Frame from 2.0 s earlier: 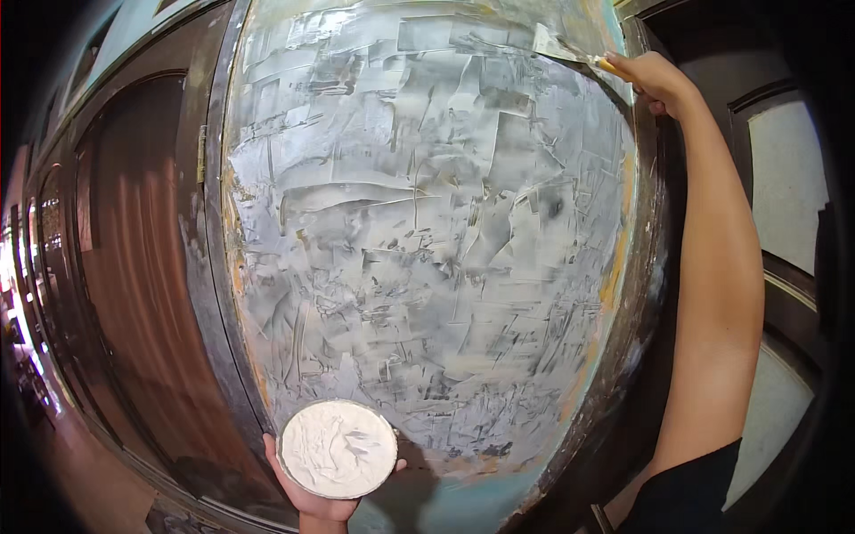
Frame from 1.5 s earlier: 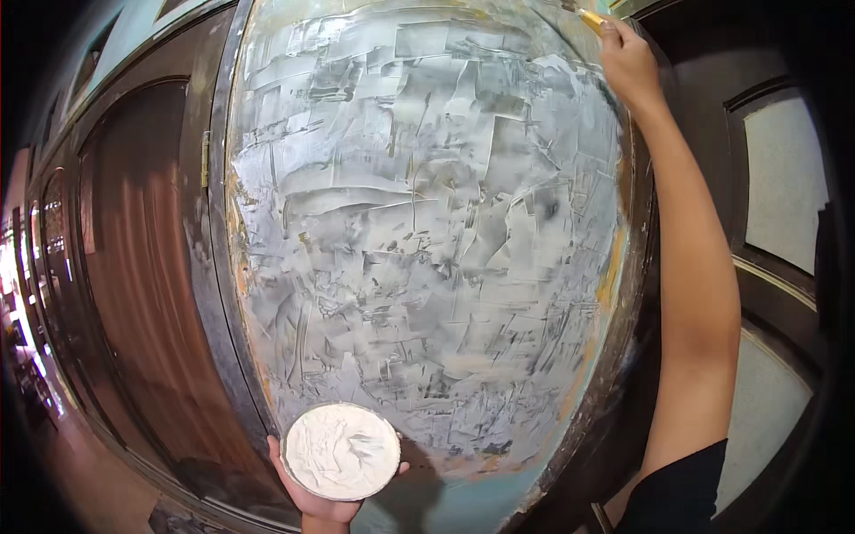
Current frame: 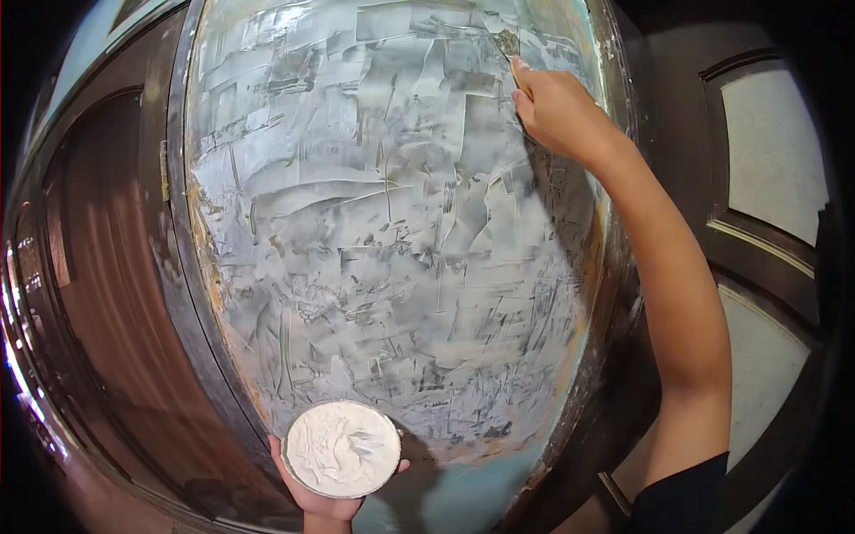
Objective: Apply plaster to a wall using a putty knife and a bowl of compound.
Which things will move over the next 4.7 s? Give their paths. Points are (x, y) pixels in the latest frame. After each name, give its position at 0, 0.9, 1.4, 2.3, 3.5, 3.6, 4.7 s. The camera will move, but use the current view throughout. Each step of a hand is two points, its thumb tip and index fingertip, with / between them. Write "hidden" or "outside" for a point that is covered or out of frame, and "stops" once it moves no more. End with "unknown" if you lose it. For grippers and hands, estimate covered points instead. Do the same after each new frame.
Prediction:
round bowl of white plaster: (342, 449) (344, 454) (334, 450) hidden (337, 467) (338, 467) (429, 462)
yellow-handled putty knife: (514, 59) (554, 23) (539, 33) (532, 73) (544, 32) (542, 33) (494, 400)
right hand: (520, 93)/(519, 67) (557, 38)/(564, 25) (542, 58)/(541, 33) (536, 109)/(538, 80) (553, 49)/(553, 27) (548, 54)/(548, 31) (545, 415)/(522, 391)

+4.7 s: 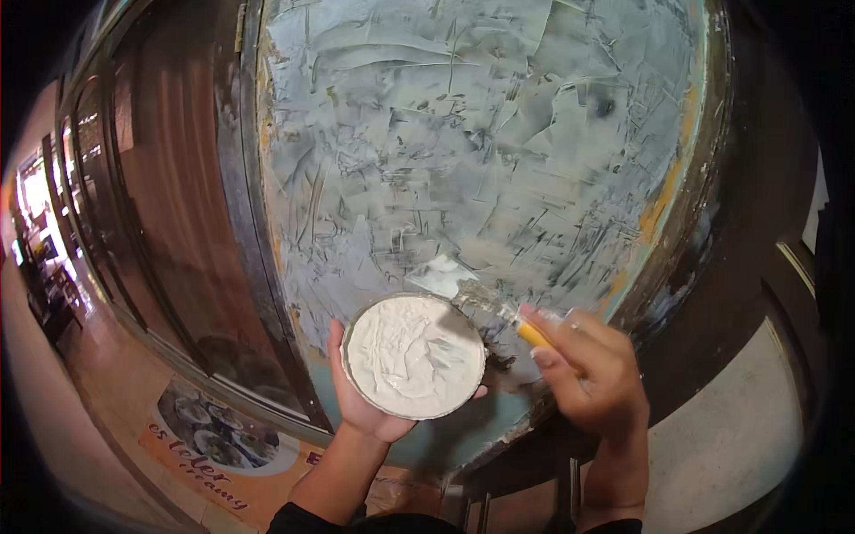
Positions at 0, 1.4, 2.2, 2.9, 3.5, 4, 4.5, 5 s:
round bowl of white plaster: (413, 356) (396, 371) (400, 362) (324, 332) (278, 323) (268, 313) (267, 305) (259, 300)
yellow-handled putty knife: (500, 310) (467, 388) (435, 362) (568, 135) hidden outside outside outside
left hand: (332, 319)/(425, 297) (316, 350)/(387, 320) (323, 330)/(397, 308) (251, 303)/(326, 281) (212, 303)/(274, 274) (206, 304)/(252, 271) (206, 297)/(256, 264) (199, 294)/(248, 260)
right hand: (546, 352)/(531, 312) (507, 411)/(485, 384) (472, 379)/(450, 350) (627, 152)/(595, 145) unknown

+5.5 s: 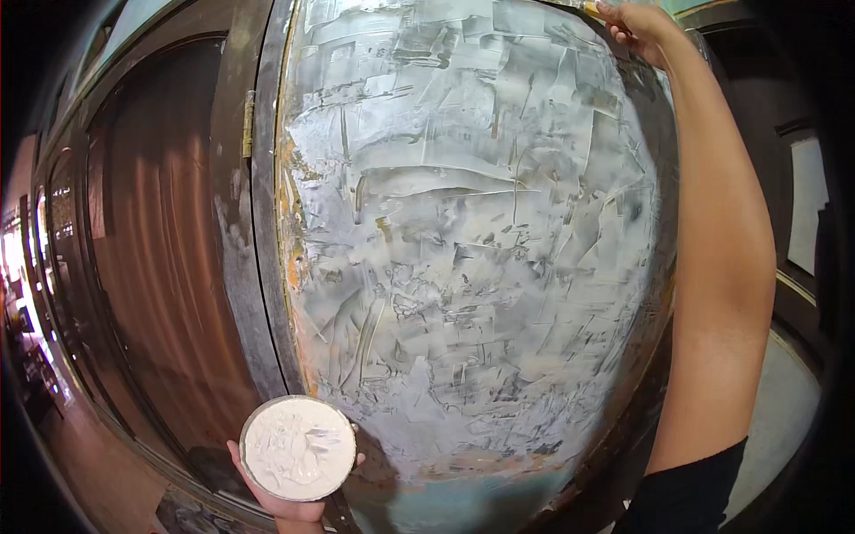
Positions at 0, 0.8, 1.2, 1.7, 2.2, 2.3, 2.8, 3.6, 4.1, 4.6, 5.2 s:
round bowl of white plaster: (298, 447) (300, 463) (298, 463) (295, 464) (308, 470) (312, 470) (337, 469) (351, 475) (338, 477) stops
yellow-handled putty knife: (581, 5) outside (550, 5) (595, 22) (625, 57) (628, 61) (643, 72) (659, 113) (642, 68) (635, 93) (633, 56)
right hand: (597, 10)/(597, 21) outside/(575, 4) (578, 5)/(576, 17) (610, 19)/(612, 35) (637, 53)/(648, 76) (642, 59)/(653, 84) (655, 74)/(666, 106) (665, 119)/(675, 152) (663, 77)/(659, 104) (648, 97)/(654, 140) (652, 61)/(643, 66)

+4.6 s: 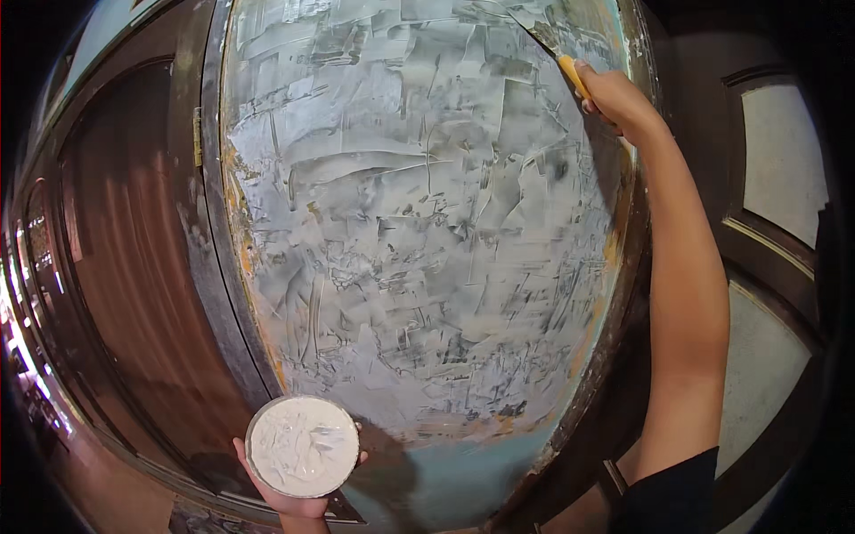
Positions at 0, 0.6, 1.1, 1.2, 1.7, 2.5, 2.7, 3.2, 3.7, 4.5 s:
round bowl of white plaster: (302, 446) (302, 443) (308, 442) (308, 443) (304, 449) (297, 446) (301, 442) (295, 443) (282, 447) (295, 442)
yellow-handled putty knife: (558, 56) (554, 21) (535, 96) (531, 89) (501, 97) (486, 29) (474, 45) (477, 114) (502, 9) (453, 86)
right hand: (572, 58)/(583, 99) (573, 23)/(566, 29) (526, 129)/(542, 120) (528, 115)/(546, 107) (500, 137)/(511, 116) (487, 67)/(493, 55) (475, 89)/(478, 76) (469, 158)/(481, 142) (496, 24)/(516, 18) (441, 133)/(454, 111)

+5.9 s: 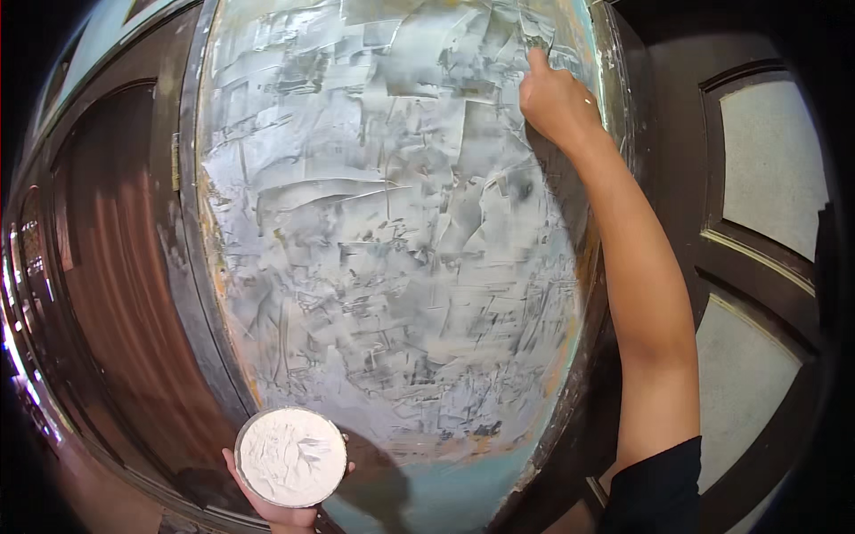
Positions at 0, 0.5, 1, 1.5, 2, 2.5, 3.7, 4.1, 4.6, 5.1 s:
round bowl of white plaster: (291, 457) (321, 452) (320, 456) (311, 453) (319, 451) (319, 455) (318, 458) (308, 459) (316, 453) (321, 452)
yellow-handled putty knife: (537, 44) (533, 70) (481, 31) (458, 63) (580, 61) (561, 61) (586, 51) (568, 90) (575, 53) (568, 71)
left hand: (221, 451)/(269, 415) (251, 444)/(306, 407) (249, 452)/(302, 414) (242, 449)/(292, 412) (247, 441)/(302, 408) (248, 449)/(296, 413) (246, 458)/(295, 417) (236, 454)/(287, 415) (242, 447)/(296, 409) (248, 447)/(298, 410)
right hand: (535, 81)/(541, 69) (541, 111)/(541, 96) (496, 53)/(502, 40) (470, 117)/(466, 98) (567, 63)/(574, 61) (557, 88)/(561, 79) (576, 73)/(575, 66) (566, 115)/(570, 108) (573, 66)/(583, 62) (564, 88)/(574, 82)

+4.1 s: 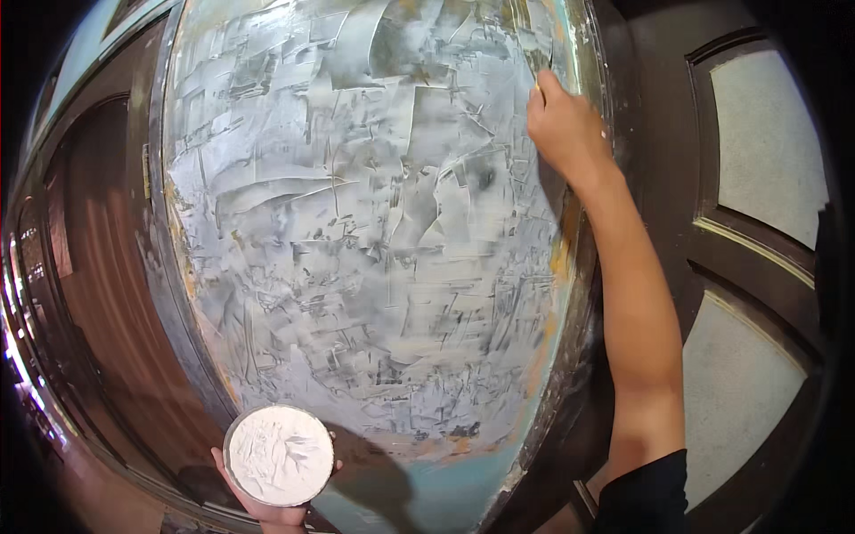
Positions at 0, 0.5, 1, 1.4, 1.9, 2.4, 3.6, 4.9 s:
round bowl of white plaster: (279, 455) (287, 450) (292, 450) (285, 453) (284, 455) (293, 451) (272, 457) (236, 450)
yellow-handled putty knife: (538, 69) (544, 30) (535, 48) (520, 89) (545, 44) (563, 28) (514, 95) (399, 75)
left hand: (212, 449)/(260, 412) (216, 442)/(267, 406) (223, 442)/(270, 408) (217, 447)/(265, 413) (218, 449)/(266, 413) (222, 446)/(271, 410) (205, 446)/(252, 412) (176, 441)/(220, 409)
right hand: (537, 96)/(543, 89) (542, 43)/(555, 39) (530, 66)/(543, 60) (510, 128)/(522, 114) (542, 73)/(552, 66) (555, 42)/(566, 36) (515, 121)/(529, 105) (400, 117)/(415, 103)

